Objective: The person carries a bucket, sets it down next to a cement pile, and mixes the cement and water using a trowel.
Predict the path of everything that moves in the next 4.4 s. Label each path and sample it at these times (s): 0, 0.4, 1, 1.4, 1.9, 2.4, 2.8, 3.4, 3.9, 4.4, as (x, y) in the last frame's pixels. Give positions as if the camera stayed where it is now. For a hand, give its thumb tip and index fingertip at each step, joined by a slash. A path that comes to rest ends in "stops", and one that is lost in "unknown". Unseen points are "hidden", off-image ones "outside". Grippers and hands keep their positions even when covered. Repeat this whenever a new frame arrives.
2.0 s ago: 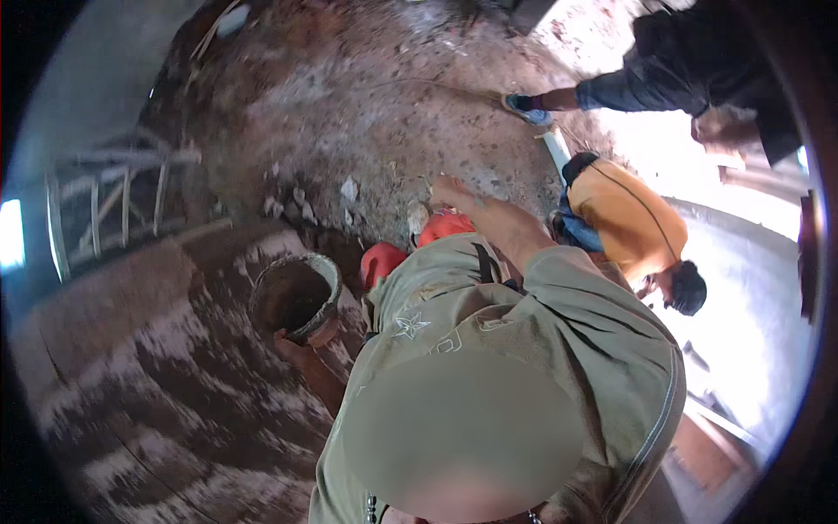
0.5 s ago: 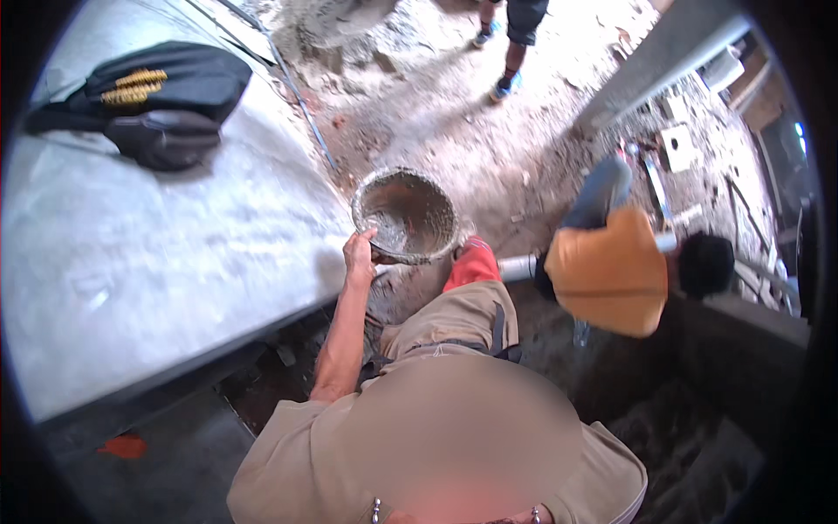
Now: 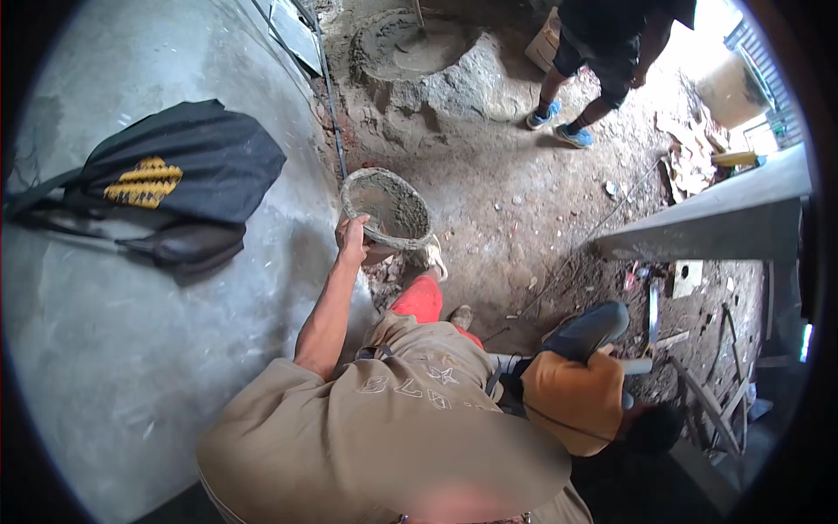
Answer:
cement-coated bucket: (386, 210) (408, 125) (348, 38) (313, 10) outside (326, 20) (334, 21) stops
wooden-handled trowel: hidden hidden hidden (455, 41) (415, 35) (376, 21) (397, 48) (400, 73) (392, 51) (389, 47)
left hand: (368, 215)/(362, 214) (396, 136)/(390, 147) (334, 61)/(331, 70) (292, 36)/(288, 44) (305, 19)/(304, 26) (323, 39)/(324, 42) (338, 31)/(340, 37) (365, 28)/(364, 30) (366, 28)/(364, 30) (369, 35)/(366, 42)
right hand: (538, 350)/(533, 355) (573, 230)/(569, 239) (507, 159)/(503, 167) (446, 52)/(449, 59) (403, 39)/(406, 45) (362, 20)/(363, 25) (388, 47)/(389, 53) (390, 78)/(393, 80) (388, 53)/(385, 54) (375, 46)/(377, 52)

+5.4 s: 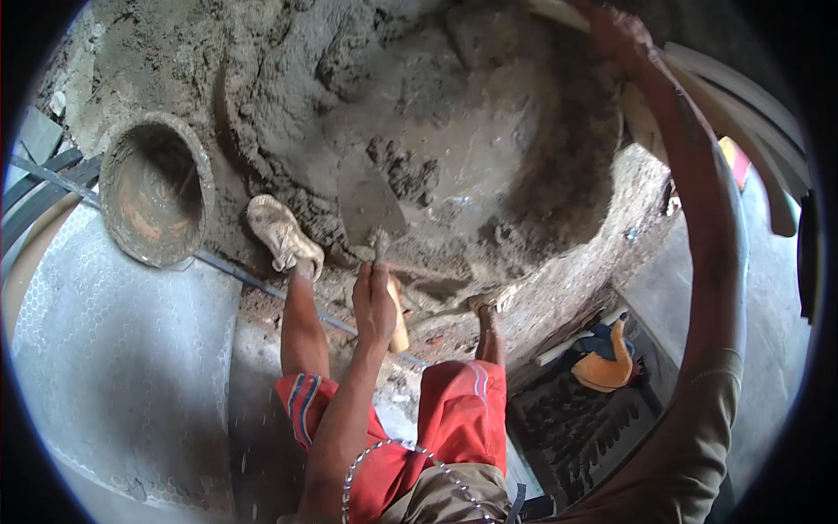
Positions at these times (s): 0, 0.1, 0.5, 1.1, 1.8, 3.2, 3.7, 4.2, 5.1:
wooden-handled trowel: (377, 232) (378, 226) (385, 221) (514, 138) (431, 143) (439, 100) (355, 177) (407, 178) (343, 215)
long-handled hoe: (642, 55) (690, 68) hidden hidden hidden hidden hidden hidden hidden
left hand: (384, 264)/(387, 268) (386, 261)/(391, 265) (405, 270)/(397, 260) (437, 288)/(427, 277) (416, 274)/(407, 268) (418, 273)/(409, 270) (418, 274)/(410, 272) (413, 272)/(407, 273) (402, 269)/(398, 271)
right hand: (592, 28)/(580, 6) (571, 54)/(566, 27) (397, 280)/(399, 259) (502, 167)/(510, 163) (469, 170)/(470, 158) (437, 105)/(453, 102) (376, 210)/(385, 199) (388, 207)/(385, 209) (377, 234)/(373, 234)

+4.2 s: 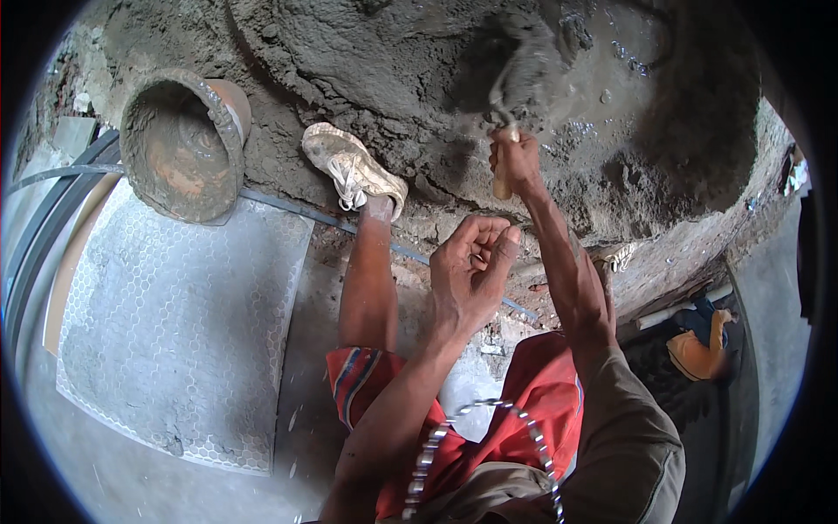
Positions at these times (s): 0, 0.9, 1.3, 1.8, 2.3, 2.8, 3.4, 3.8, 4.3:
wooden-handled trowel: (513, 94) (433, 141) (608, 96) (531, 68) (623, 91) (568, 66) (594, 62) (621, 95) (641, 138)
left hand: (516, 235)/(509, 233) (499, 229)/(495, 229) (509, 234)/(502, 236) (514, 239)/(508, 241) (518, 238)/(511, 240) (519, 235)/(511, 235) (520, 233)/(514, 235) (520, 240)/(514, 244) (520, 244)/(513, 248)
right hand: (490, 132)/(487, 134) (477, 166)/(473, 166) (583, 134)/(589, 131) (540, 111)/(556, 102) (595, 117)/(599, 119) (564, 91)/(579, 83) (599, 107)/(610, 106) (603, 125)/(614, 125) (611, 158)/(620, 162)

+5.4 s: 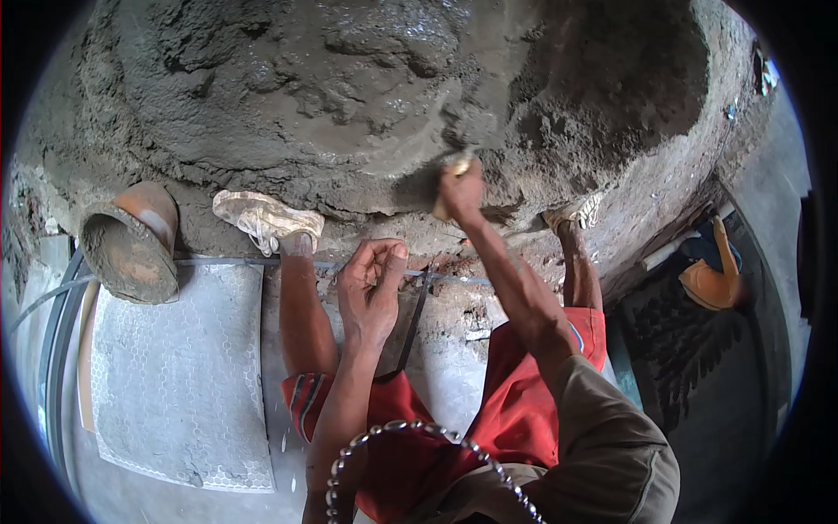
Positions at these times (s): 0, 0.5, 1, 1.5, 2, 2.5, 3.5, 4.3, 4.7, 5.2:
wooden-handled trowel: (469, 136) (570, 5) (415, 30) (419, 90) (452, 49) (355, 138) (449, 56) (551, 24) (493, 35) (568, 33)
right hand: (446, 166)/(461, 159) (546, 36)/(562, 34) (436, 73)/(448, 56) (421, 120)/(431, 105) (473, 69)/(454, 71) (390, 152)/(386, 147) (469, 106)/(455, 105) (547, 75)/(556, 70) (512, 76)/(517, 66) (553, 72)/(563, 69)

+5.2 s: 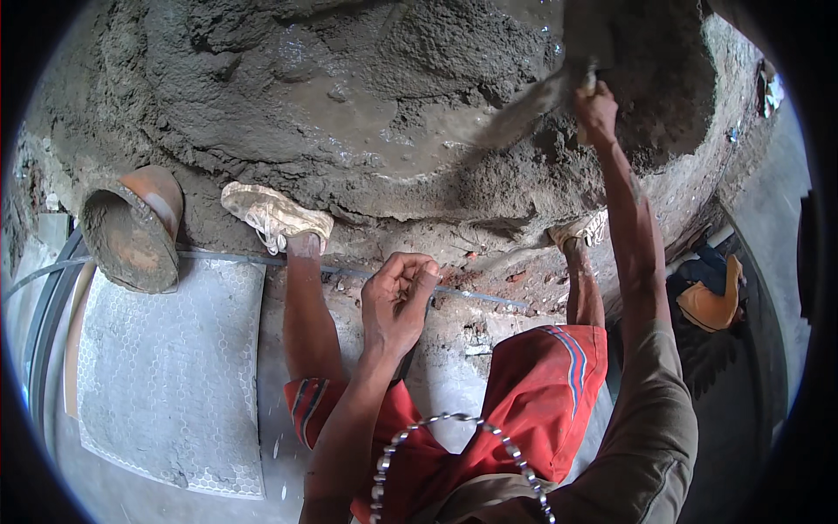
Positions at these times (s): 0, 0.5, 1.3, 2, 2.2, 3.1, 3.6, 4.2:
wooden-handled trowel: (588, 52) (436, 92) (444, 75) (169, 157) (122, 214) (531, 74) (421, 91) (129, 225)
left hand: (432, 263)/(429, 266) (425, 260)/(424, 263) (440, 256)/(439, 256) (406, 279)/(407, 281) (437, 283)/(433, 289) (461, 310)/(446, 306) (466, 314)/(451, 310) (449, 324)/(447, 300)
right hand: (571, 89)/(580, 88) (489, 120)/(489, 108) (454, 116)/(460, 107) (223, 193)/(225, 169) (170, 210)/(160, 194) (527, 128)/(532, 118) (435, 152)/(444, 131) (184, 233)/(167, 210)

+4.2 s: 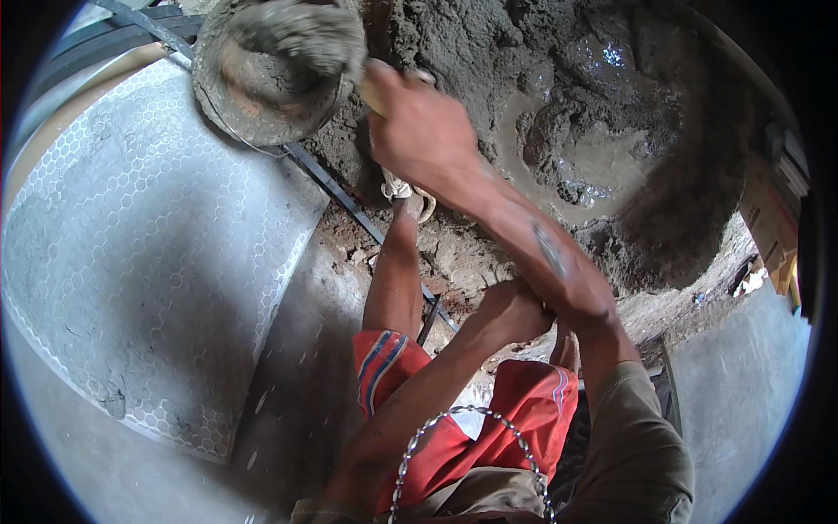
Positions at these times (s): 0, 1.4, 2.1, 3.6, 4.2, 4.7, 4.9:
wooden-handled trowel: (321, 46) (581, 131) (282, 62) (553, 144) (338, 55) (493, 88) (620, 215)
left hand: (551, 319)/(542, 305) (531, 327)/(516, 315) (542, 317)/(526, 310) (525, 328)/(510, 315) (533, 325)/(522, 320) (523, 334)/(510, 321) (520, 337)/(508, 323)
right hand: (388, 113)/(381, 78) (566, 180)/(573, 171) (354, 99)/(354, 72) (528, 179)/(530, 176) (385, 138)/(399, 112) (499, 161)/(509, 142) (585, 230)/(586, 233)

